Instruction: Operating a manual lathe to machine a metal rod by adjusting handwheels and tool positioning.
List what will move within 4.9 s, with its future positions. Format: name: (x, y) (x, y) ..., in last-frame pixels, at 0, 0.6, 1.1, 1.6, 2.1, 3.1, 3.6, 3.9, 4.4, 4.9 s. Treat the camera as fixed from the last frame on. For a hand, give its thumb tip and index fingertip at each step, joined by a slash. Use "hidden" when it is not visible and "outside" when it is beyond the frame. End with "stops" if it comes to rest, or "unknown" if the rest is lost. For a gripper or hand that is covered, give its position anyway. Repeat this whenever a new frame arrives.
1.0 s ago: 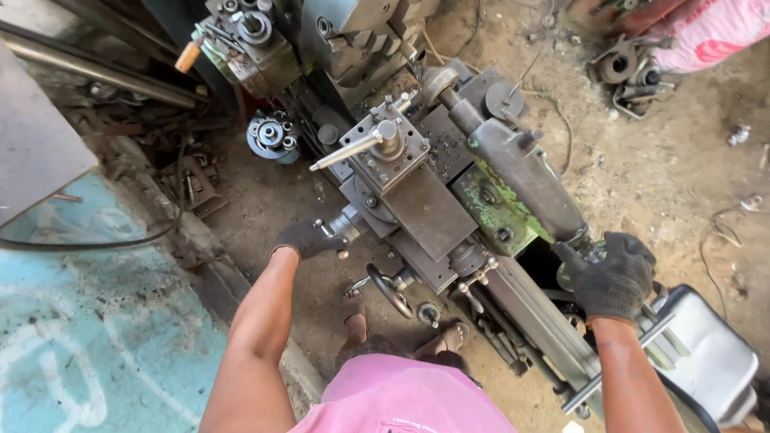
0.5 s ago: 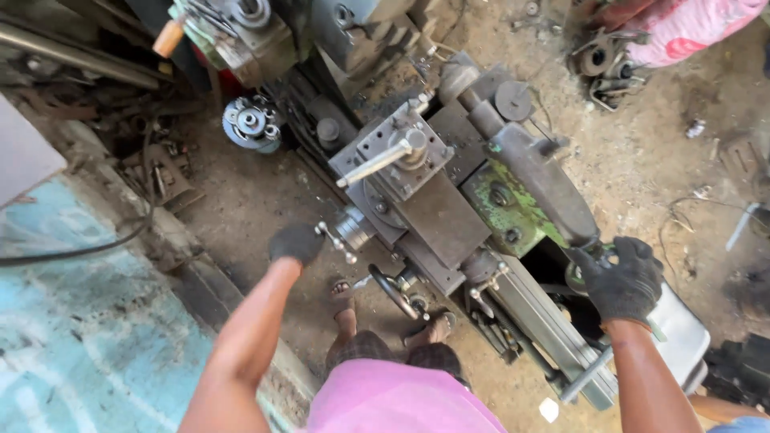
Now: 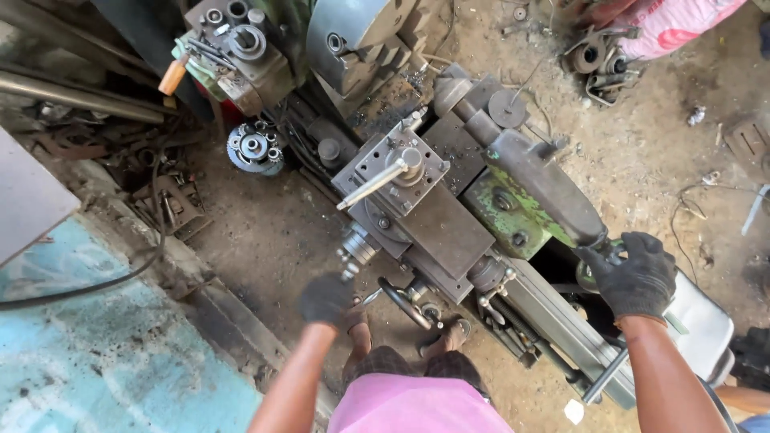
small chrome cross-slide crank handle: (349, 265) (344, 254) (347, 253) (348, 253) (341, 248) stops
left hand: (350, 268)/(345, 283) (336, 255)/(333, 260) (328, 248)/(325, 259) (332, 242)/(329, 250) (389, 311)/(374, 274) (432, 310)/(392, 281) (380, 316)/(364, 310) (434, 210)/(381, 199) (413, 144)/(381, 170) (440, 161)/(388, 170)
right hand: (582, 247)/(622, 238) (580, 245)/(622, 234) (583, 248)/(625, 239) (588, 247)/(628, 246) (583, 248)/(620, 244) (579, 245)/(622, 240) (589, 257)/(630, 238) (607, 265)/(645, 234) (613, 253)/(639, 231) (671, 209)/(641, 205)

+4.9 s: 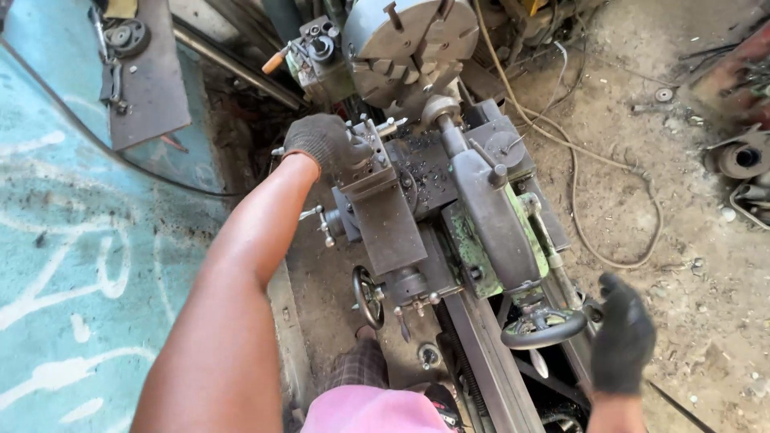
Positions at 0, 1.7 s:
square tool post with chrome lever: (354, 152) (318, 133)
left hand: (374, 150)/(337, 146) (331, 136)/(335, 115)
right hand: (605, 286)/(592, 279) (399, 145)/(424, 126)

